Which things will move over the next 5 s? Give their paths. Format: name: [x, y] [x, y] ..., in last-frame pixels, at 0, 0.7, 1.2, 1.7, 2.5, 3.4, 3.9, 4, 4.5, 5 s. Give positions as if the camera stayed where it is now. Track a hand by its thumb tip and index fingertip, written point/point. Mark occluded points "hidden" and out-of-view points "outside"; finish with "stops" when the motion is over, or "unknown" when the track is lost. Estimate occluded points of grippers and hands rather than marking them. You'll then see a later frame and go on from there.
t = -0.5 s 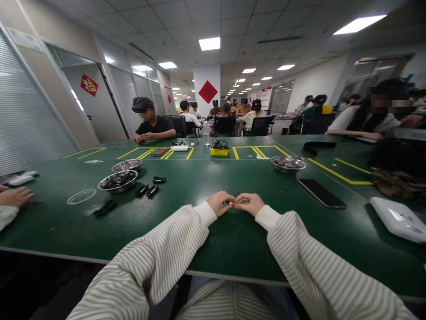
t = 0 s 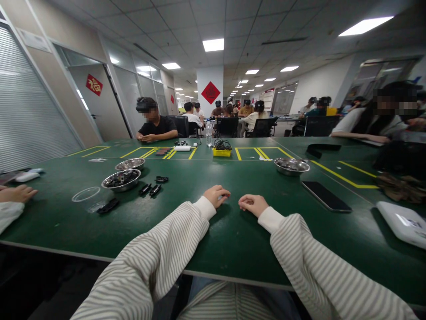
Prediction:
small black connector with metal tip: hidden hidden [190, 179] [190, 179] [233, 203] [233, 205] [233, 204] [233, 204] [199, 180] hidden
left hand: [226, 197]/[229, 195] [193, 180]/[193, 176] [216, 188]/[216, 186] [222, 195]/[222, 187] [235, 207]/[238, 203] [237, 208]/[239, 204] [237, 208]/[239, 203] [237, 208]/[239, 203] [202, 181]/[202, 180] [195, 178]/[194, 177]

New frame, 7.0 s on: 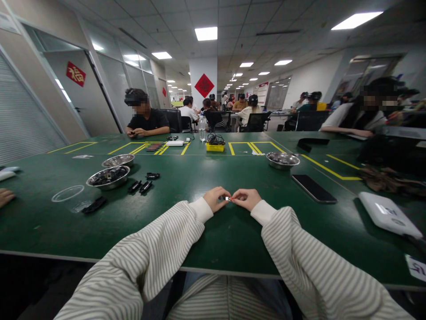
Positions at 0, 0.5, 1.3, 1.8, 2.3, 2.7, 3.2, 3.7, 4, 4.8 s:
small black connector with metal tip: [226, 198] [215, 191] [195, 181] [185, 176] [194, 181] [203, 186] [216, 192] [223, 197] stops
left hand: [229, 201]/[230, 198] [219, 191]/[222, 189] [190, 177]/[190, 176] [235, 209]/[235, 206] [188, 178]/[190, 170] [189, 179]/[187, 178] [217, 194]/[217, 192] [226, 200]/[225, 197] [226, 199]/[225, 196] [226, 202]/[229, 196]
right hand: [232, 201]/[232, 200] [233, 201]/[229, 198] [233, 199]/[229, 200] [237, 194]/[233, 193] [234, 206]/[230, 202] [233, 208]/[231, 206] [231, 199]/[228, 196] stops

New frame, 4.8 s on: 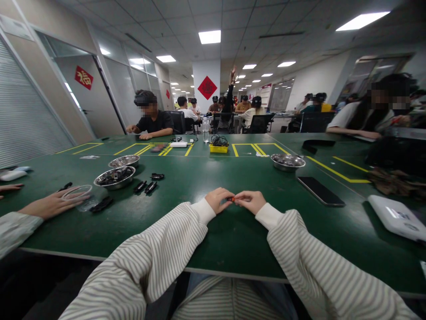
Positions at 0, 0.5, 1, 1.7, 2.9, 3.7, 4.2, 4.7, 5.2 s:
small black connector with metal tip: [229, 200] hidden hidden [187, 178] hidden [230, 199] stops
left hand: [231, 203]/[234, 198] [198, 181]/[200, 180] [191, 179]/[193, 176] [218, 194]/[223, 192] [187, 177]/[186, 176] [231, 203]/[233, 198] stops

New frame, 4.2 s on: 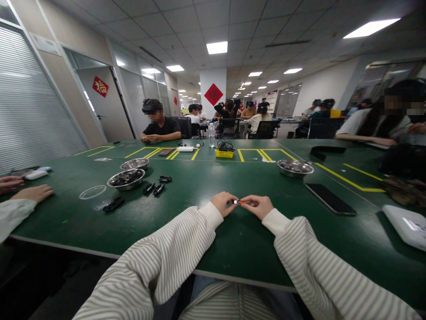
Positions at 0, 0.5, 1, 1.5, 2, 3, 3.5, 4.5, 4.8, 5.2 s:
small black connector with metal tip: [234, 202] [235, 203] [236, 203] [236, 202] hidden hidden hidden hidden hidden [214, 193]
left hand: [237, 206]/[237, 202] [238, 207]/[238, 203] [239, 207]/[238, 202] [238, 205]/[239, 201] [228, 199]/[231, 197] [198, 183]/[199, 184] [202, 183]/[202, 183] [195, 184]/[198, 177] [195, 185]/[197, 183] [218, 199]/[213, 194]
right hand: [242, 205]/[240, 202] [243, 206]/[239, 203] [242, 206]/[239, 203] [241, 206]/[240, 205] [240, 209]/[235, 203] [242, 210]/[235, 206] [242, 209]/[236, 208] [241, 215]/[239, 208] [241, 213]/[240, 210] [240, 210]/[239, 205]

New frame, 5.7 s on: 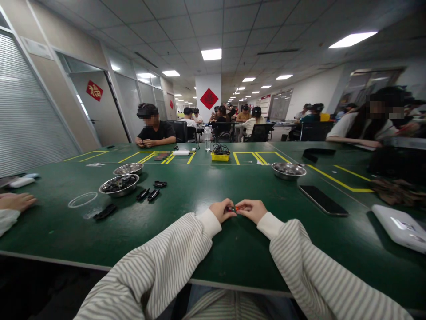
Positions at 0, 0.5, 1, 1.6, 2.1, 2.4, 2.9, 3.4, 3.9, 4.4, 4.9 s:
small black connector with metal tip: [231, 209] [230, 211] [230, 212] [230, 209] hidden hidden hidden [190, 186] [201, 192] [213, 198] [228, 208]
left hand: [236, 216]/[233, 209] [237, 219]/[231, 210] [233, 219]/[235, 211] [234, 214]/[235, 206] [211, 195]/[212, 191] [191, 188]/[193, 186] [195, 187]/[195, 186] [235, 215]/[238, 213] [200, 190]/[200, 182] [216, 202]/[218, 196] [230, 211]/[233, 207]
right hand: [237, 212]/[235, 208] [235, 213]/[234, 210] [236, 214]/[236, 211] [236, 213]/[237, 212] [238, 210]/[234, 209] [238, 212]/[234, 211] [237, 212]/[233, 212] [242, 205]/[239, 204] [240, 217]/[238, 212] [235, 211]/[234, 209] [233, 211]/[233, 208]

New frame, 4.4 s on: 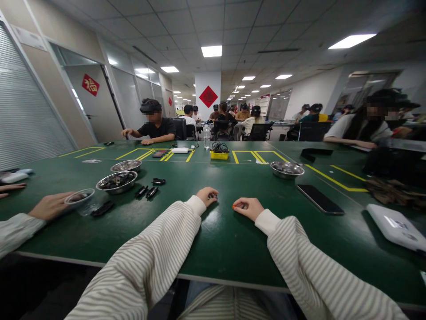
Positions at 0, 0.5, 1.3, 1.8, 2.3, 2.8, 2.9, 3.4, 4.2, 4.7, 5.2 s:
small black connector with metal tip: [213, 196] [228, 206] [198, 186] [195, 185] [191, 184] [188, 183] [188, 183] [188, 183] [222, 199] [229, 207] [225, 206]
left hand: [215, 200]/[217, 194] [230, 209]/[233, 205] [201, 188]/[203, 186] [189, 183]/[192, 177] [197, 185]/[197, 185] [239, 214]/[244, 212] [239, 214]/[243, 214] [224, 199]/[225, 195] [223, 204]/[227, 199] [228, 211]/[231, 207] [227, 211]/[230, 206]
right hand: [234, 209]/[233, 207] [233, 209]/[233, 206] [235, 206]/[235, 200] [236, 207]/[234, 202] [236, 208]/[233, 205] [243, 200]/[241, 198] [242, 201]/[241, 199] [239, 205]/[237, 203] [236, 210]/[235, 209] stops

